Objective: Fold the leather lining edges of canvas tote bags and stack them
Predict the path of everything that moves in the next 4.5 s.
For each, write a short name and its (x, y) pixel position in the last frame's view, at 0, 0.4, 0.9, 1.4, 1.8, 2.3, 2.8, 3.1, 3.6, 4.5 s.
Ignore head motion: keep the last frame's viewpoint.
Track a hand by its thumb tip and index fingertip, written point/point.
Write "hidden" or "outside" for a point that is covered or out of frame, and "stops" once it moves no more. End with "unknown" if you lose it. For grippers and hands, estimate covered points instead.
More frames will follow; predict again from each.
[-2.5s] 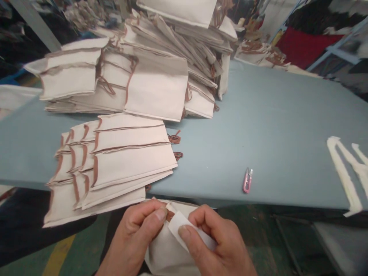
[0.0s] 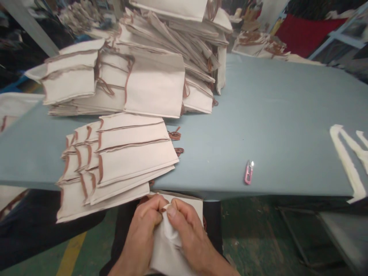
cream canvas tote bag with brown leather lining: (171, 242) (162, 252) (171, 240) (183, 242) (173, 245) (164, 251) (172, 252) (176, 252) (182, 254) (170, 239)
left hand: (163, 216)/(160, 228) (158, 223)/(160, 237) (167, 211)/(158, 237) (180, 220)/(173, 248) (159, 235)/(166, 245) (158, 241)/(154, 263) (160, 229)/(164, 244) (157, 243)/(173, 233) (158, 234)/(175, 232) (166, 256)/outside
right hand: (167, 208)/(177, 227) (152, 214)/(169, 228) (182, 239)/(190, 256) (199, 241)/(198, 205) outside/(139, 222) (156, 246)/(178, 247) (179, 228)/(185, 233) (181, 229)/(183, 235) (183, 232)/(182, 232) (178, 264)/outside

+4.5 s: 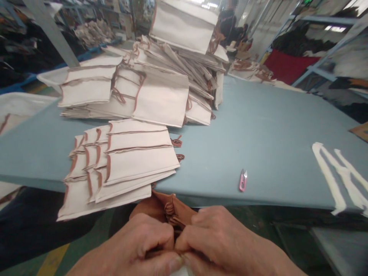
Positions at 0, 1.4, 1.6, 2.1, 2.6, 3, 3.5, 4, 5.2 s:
cream canvas tote bag with brown leather lining: (174, 234) (185, 253) (169, 244) (177, 242) (224, 238) (227, 251) (195, 257) (188, 246) (179, 245)
right hand: (182, 254)/(186, 268) (175, 245)/(175, 222) outside/(179, 242) (213, 217)/(193, 218) (319, 165)/(252, 205) (291, 171)/(239, 195) (190, 252)/(205, 230) (198, 211)/(205, 225) (188, 212)/(189, 218)

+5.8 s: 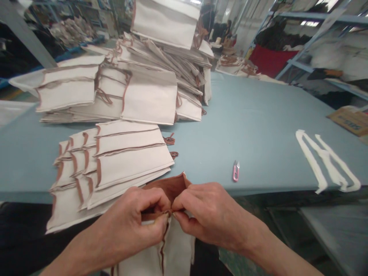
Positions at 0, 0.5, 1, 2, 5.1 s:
cream canvas tote bag with brown leather lining: (167, 242) (162, 248) (153, 251) (166, 237) (230, 263)
left hand: (155, 215)/(156, 225) (155, 222)/(149, 236) (147, 214)/(145, 227) unknown
right hand: (178, 205)/(178, 216) (177, 214)/(171, 224) (165, 212)/(162, 213) (172, 212)/(177, 217) (241, 234)/(259, 259)

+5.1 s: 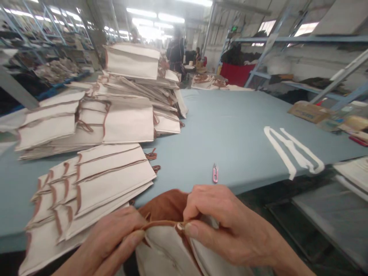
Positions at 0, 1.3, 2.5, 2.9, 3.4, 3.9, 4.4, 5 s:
cream canvas tote bag with brown leather lining: (175, 245) (159, 233) (165, 228) (165, 230) (168, 227) (171, 229) (168, 229) (164, 231)
right hand: (186, 222)/(198, 238) (158, 218)/(172, 223) (172, 205)/(168, 211) (166, 209)/(167, 210) (168, 212)/(170, 215) (168, 214)/(175, 215) (175, 214)/(176, 219) (170, 214)/(168, 224)

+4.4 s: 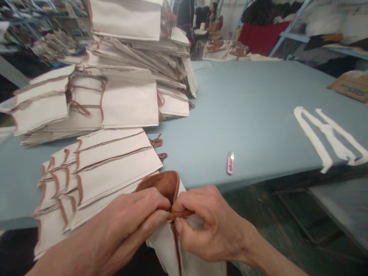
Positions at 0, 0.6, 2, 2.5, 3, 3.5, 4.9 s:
cream canvas tote bag with brown leather lining: (175, 242) (170, 246) (156, 249) (200, 258) (180, 242) (160, 233) (180, 253)
left hand: (160, 214)/(166, 223) (167, 213)/(155, 239) (116, 226)/(113, 249) (181, 224)/(179, 242) unknown
right hand: (184, 221)/(186, 230) (178, 222)/(176, 235) (185, 227)/(201, 238) (177, 237)/(197, 227) outside/(183, 245) (147, 250)/(178, 236) (167, 211)/(172, 217)

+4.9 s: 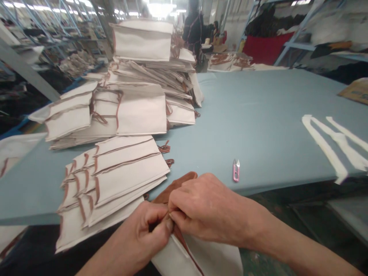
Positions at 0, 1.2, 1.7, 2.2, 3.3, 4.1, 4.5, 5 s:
cream canvas tote bag with brown leather lining: (187, 249) (175, 236) (174, 233) (178, 246) (180, 241) (167, 260) (165, 261) (174, 258)
left hand: (180, 222)/(165, 245) (164, 218)/(163, 233) (158, 215)/(165, 225) (159, 229)/(171, 227) unknown
right hand: (175, 211)/(180, 217) (174, 225)/(185, 227) (178, 218)/(183, 223) (174, 223)/(178, 230) (175, 227)/(179, 233) (179, 240)/(184, 251) (173, 240)/(177, 255) (185, 231)/(194, 249)

